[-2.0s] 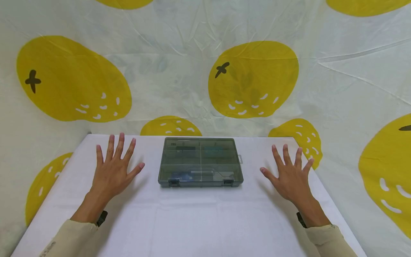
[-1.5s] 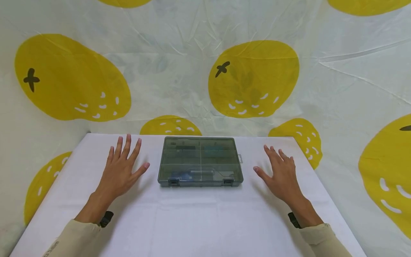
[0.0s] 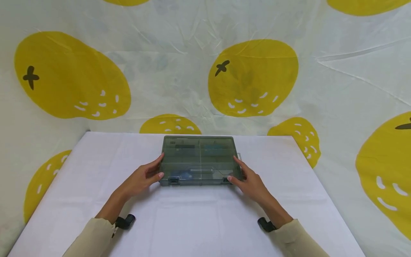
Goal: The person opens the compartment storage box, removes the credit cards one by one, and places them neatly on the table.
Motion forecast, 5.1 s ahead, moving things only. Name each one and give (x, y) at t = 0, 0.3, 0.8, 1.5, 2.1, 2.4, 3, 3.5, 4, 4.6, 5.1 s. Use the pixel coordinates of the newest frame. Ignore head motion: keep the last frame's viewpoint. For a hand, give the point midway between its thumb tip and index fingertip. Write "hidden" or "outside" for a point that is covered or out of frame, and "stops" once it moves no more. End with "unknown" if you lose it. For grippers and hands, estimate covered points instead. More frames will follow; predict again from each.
right hand: (235, 167) (236, 168) (235, 172) (235, 172) (223, 171) (202, 173) (182, 169) (180, 169) (180, 169) (180, 169) (181, 173)

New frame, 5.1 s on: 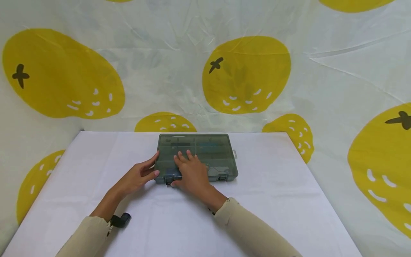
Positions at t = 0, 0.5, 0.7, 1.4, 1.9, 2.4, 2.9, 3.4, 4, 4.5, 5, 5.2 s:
translucent gray storage box lid: (195, 154) (195, 154) (195, 154) (194, 155) (194, 153) (194, 149) (194, 141) (195, 134) (195, 125) (195, 121) (195, 117) (195, 116)
right hand: (176, 171) (177, 172) (184, 174) (210, 171) (212, 170) (215, 164) (221, 150) (231, 134) (241, 116) (243, 107) (241, 100) (241, 99)

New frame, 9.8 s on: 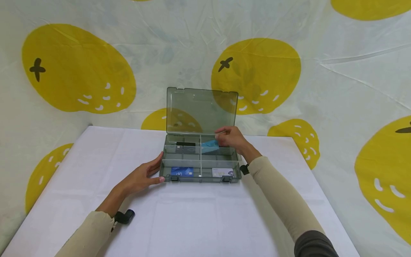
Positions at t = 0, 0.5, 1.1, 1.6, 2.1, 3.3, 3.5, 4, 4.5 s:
teal credit card: (211, 146) (211, 144) (212, 141) (230, 132) (248, 131) (246, 142) stops
right hand: (220, 135) (219, 137) (223, 138) (243, 130) (260, 131) (260, 139) (260, 138) (249, 140) (237, 156)

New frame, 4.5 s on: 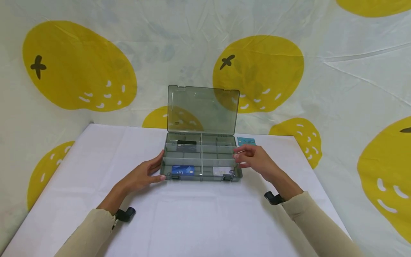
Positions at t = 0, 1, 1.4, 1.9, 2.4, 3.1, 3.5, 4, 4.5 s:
white credit card: (223, 171) (215, 170) (213, 171) (213, 170) (212, 169) (212, 168) (218, 163) (238, 148) (248, 143)
right hand: (238, 155) (220, 164) (219, 162) (219, 161) (224, 159) (220, 165) (230, 158) (251, 144) (263, 140)

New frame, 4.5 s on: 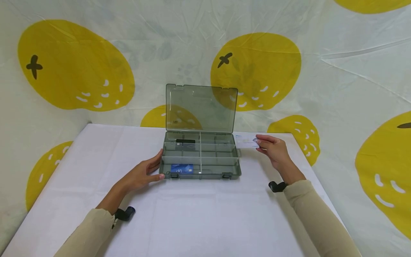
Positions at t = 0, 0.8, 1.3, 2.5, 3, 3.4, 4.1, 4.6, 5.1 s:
white credit card: (247, 141) (249, 150) stops
dark blue credit card: (182, 169) (182, 169) (182, 169) (182, 169) (180, 169) (175, 169) (173, 168) (172, 166) (172, 165)
right hand: (262, 138) (262, 145) (262, 148) (194, 157) (177, 165) (178, 161) stops

